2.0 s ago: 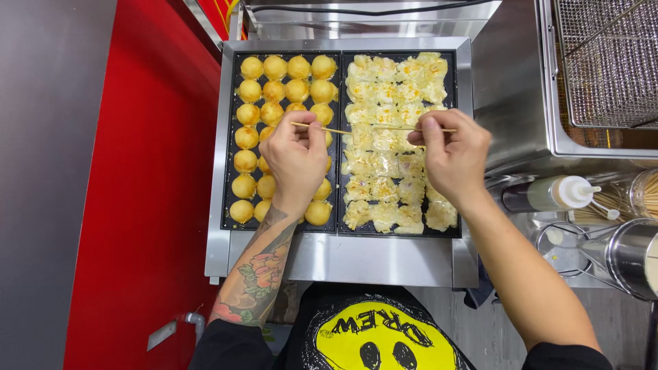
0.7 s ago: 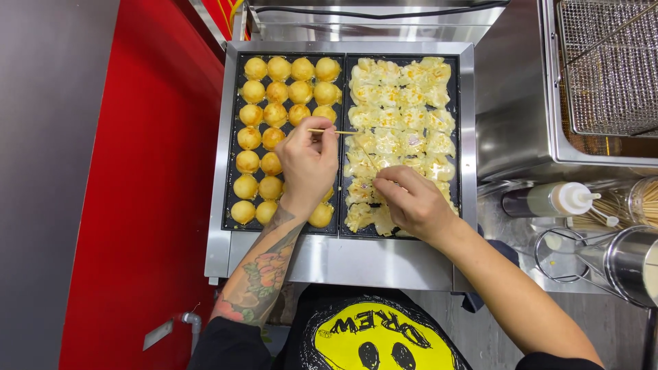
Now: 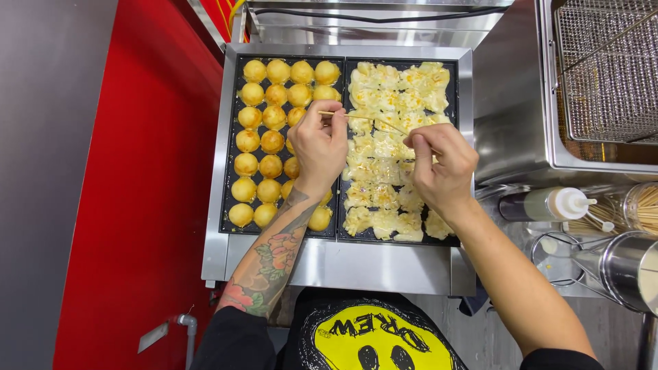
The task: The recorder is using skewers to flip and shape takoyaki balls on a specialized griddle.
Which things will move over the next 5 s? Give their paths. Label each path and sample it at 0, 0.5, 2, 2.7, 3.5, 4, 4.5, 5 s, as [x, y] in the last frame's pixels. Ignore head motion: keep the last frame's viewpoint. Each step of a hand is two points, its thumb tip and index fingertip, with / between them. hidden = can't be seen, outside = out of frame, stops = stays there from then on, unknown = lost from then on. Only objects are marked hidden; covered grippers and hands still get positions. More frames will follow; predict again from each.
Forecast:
bamboo skewer: [344, 115] [343, 110] [319, 144] [344, 131] [352, 103] [339, 79] [327, 77] [332, 83]
bamboo skewer: [401, 132] [408, 122] [387, 151] [406, 139] [399, 109] [399, 100] [409, 95] [390, 84]
left hand: [340, 109]/[339, 107] [334, 105]/[332, 101] [313, 141]/[313, 138] [340, 124]/[339, 124] [345, 97]/[343, 96] [332, 73]/[332, 71] [320, 68]/[319, 68] [327, 75]/[327, 73]
right hand: [417, 132]/[412, 135] [423, 118]/[417, 121] [407, 152]/[400, 154] [424, 136]/[417, 141] [407, 107]/[402, 110] [410, 91]/[406, 97] [416, 83]/[408, 89] [396, 71]/[390, 79]

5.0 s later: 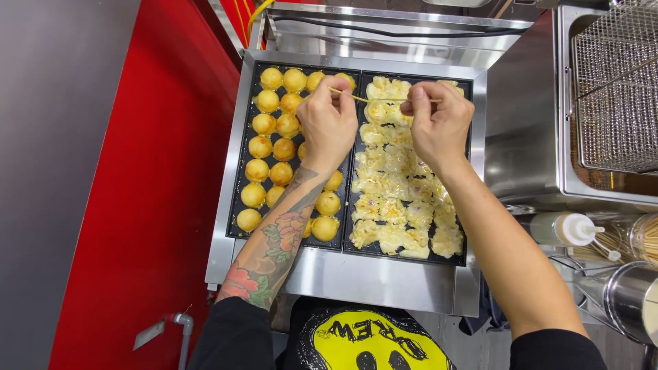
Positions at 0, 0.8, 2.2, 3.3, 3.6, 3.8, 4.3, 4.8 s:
bamboo skewer: [351, 96] [373, 81] [356, 80] [347, 93] [345, 96] [338, 104] [361, 98] [368, 110]
bamboo skewer: [407, 100] [417, 91] [416, 99] [390, 124] [401, 122] [401, 128] [421, 121] [412, 109]
left hand: [346, 88]/[346, 86] [368, 72]/[368, 71] [352, 72]/[352, 69] [369, 78]/[371, 71] [342, 89]/[341, 85] [333, 97]/[331, 95] [362, 95]/[363, 90] [369, 106]/[370, 101]
right hand: [415, 88]/[407, 95] [426, 81]/[420, 87] [429, 92]/[422, 98] [396, 132]/[395, 126] [413, 125]/[411, 127] [412, 119]/[409, 123] [432, 119]/[425, 123] [418, 98]/[414, 106]

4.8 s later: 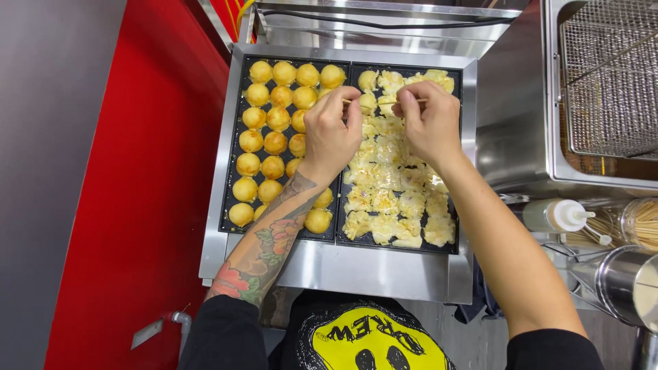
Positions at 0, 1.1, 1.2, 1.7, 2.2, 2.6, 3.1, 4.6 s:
bamboo skewer: [355, 104] [360, 94] [359, 94] [332, 131] [337, 126] [342, 122] [326, 149] [335, 170]
bamboo skewer: [399, 102] [425, 64] [419, 76] [399, 146] [405, 140] [411, 146] [404, 152] [385, 194]
pale takoyaki ball: [368, 126] [368, 126] [368, 126] [368, 126] [366, 128] [364, 129] [352, 128] [352, 128]
pale takoyaki ball: [364, 150] [364, 150] [364, 150] [364, 150] [364, 150] [364, 150] [357, 150] [348, 152]
left hand: [356, 100]/[356, 95] [359, 92]/[362, 88] [359, 94]/[362, 90] [327, 128]/[327, 124] [355, 114]/[358, 109] [337, 117]/[338, 114] [320, 147]/[320, 142] [337, 170]/[339, 163]
right hand: [404, 91]/[401, 99] [430, 46]/[424, 56] [434, 53]/[425, 66] [405, 140]/[404, 144] [416, 130]/[409, 135] [424, 140]/[416, 145] [419, 134]/[411, 143] [396, 191]/[392, 193]

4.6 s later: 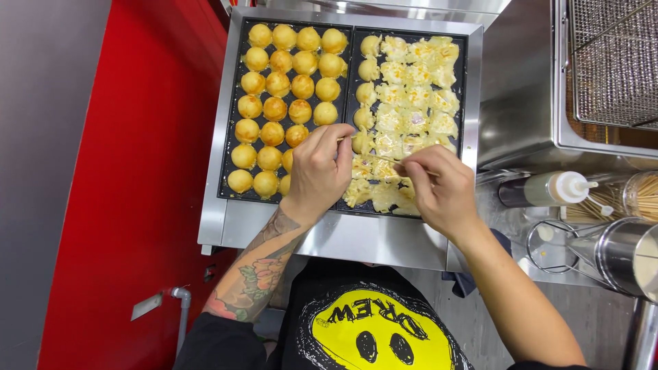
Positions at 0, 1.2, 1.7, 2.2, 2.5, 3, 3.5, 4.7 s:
bamboo skewer: [345, 137] [326, 150] [348, 151] [343, 149] [347, 147] [326, 150] [306, 182] [309, 174]
bamboo skewer: [397, 163] [395, 163] [418, 145] [378, 184] [366, 180] [393, 175] [384, 182] [410, 203]
left hand: [348, 138]/[349, 130] [323, 150]/[321, 145] [347, 150]/[346, 146] [338, 146]/[336, 140] [343, 144]/[342, 138] [322, 147]/[321, 140] [300, 181]/[297, 177] [303, 174]/[299, 167]
right hand: [410, 160]/[405, 163] [404, 162]/[400, 162] [438, 132]/[429, 143] [381, 196]/[383, 191] [369, 202]/[367, 189] [411, 181]/[408, 180] [393, 185]/[393, 183] [426, 197]/[420, 199]

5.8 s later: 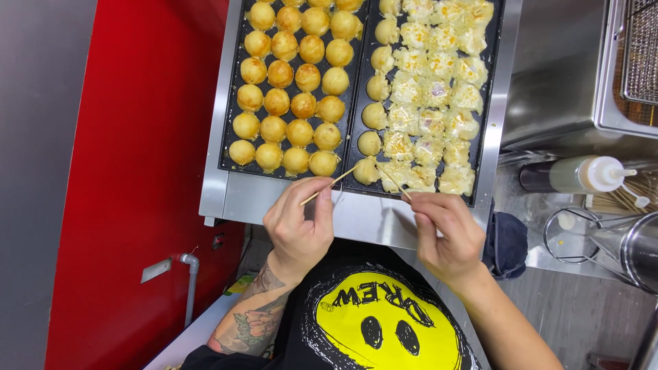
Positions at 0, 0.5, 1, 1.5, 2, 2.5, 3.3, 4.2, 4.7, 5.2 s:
bamboo skewer: [329, 185] [341, 196] [379, 37] outside outside outside hidden [404, 28] [419, 26] [398, 26]
bamboo skewer: [402, 190] [404, 209] [473, 28] [466, 26] [494, 12] [471, 11] [465, 23] [472, 60] [459, 72] [467, 84]
pale takoyaki ball: [366, 171] [363, 174] [378, 188] stops
pale takoyaki ball: [417, 9] [417, 9] [417, 9] [430, 12] [434, 9] [434, 9] [447, 8] [432, 14] stops
pale takoyaki ball: [414, 36] [414, 36] [414, 36] [414, 36] [414, 36] [414, 36] [432, 47] [421, 45] [425, 48] [425, 42]
left hand: [325, 188]/[323, 181] [339, 199]/[339, 193] [378, 27]/[378, 21] outside outside outside outside [404, 22]/[406, 17] [414, 26]/[418, 20] [395, 20]/[394, 18]
right hand: [424, 209]/[421, 206] [416, 225]/[417, 223] [495, 28]/[483, 36] [487, 1]/[475, 24] outside/[492, 14] [486, 1]/[476, 14] [483, 22]/[477, 31] [495, 38]/[471, 59] [479, 65]/[470, 70] [487, 74]/[476, 82]

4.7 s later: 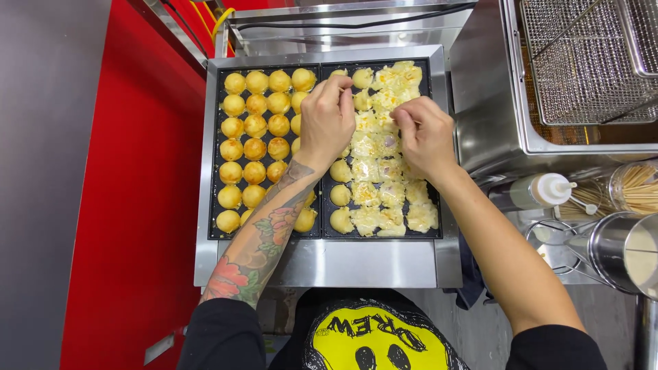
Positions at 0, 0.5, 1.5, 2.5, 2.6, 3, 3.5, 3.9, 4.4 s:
bamboo skewer: [351, 87] [336, 89] [330, 95] [338, 120] [337, 117] [337, 117] [315, 151] [330, 150] [326, 158]
bamboo skewer: [392, 115] [398, 124] [402, 126] [403, 135] [404, 141] [403, 152] [396, 150] [400, 160] [382, 163]
pale takoyaki ball: [366, 122] [366, 122] [360, 122] [357, 124] [360, 123] [358, 122] [352, 123] stops
left hand: [347, 88]/[349, 83] [332, 85]/[332, 84] [325, 90]/[324, 88] [336, 118]/[335, 114] [334, 119]/[334, 114] [342, 116]/[342, 111] [309, 149]/[309, 145] [332, 149]/[331, 143] [327, 155]/[325, 151]
right hand: [405, 108]/[400, 113] [411, 115]/[405, 121] [414, 117]/[408, 126] [414, 128]/[405, 136] [417, 132]/[407, 140] [418, 144]/[410, 150] [405, 138]/[394, 150] [408, 161]/[401, 163] [392, 166]/[391, 168]

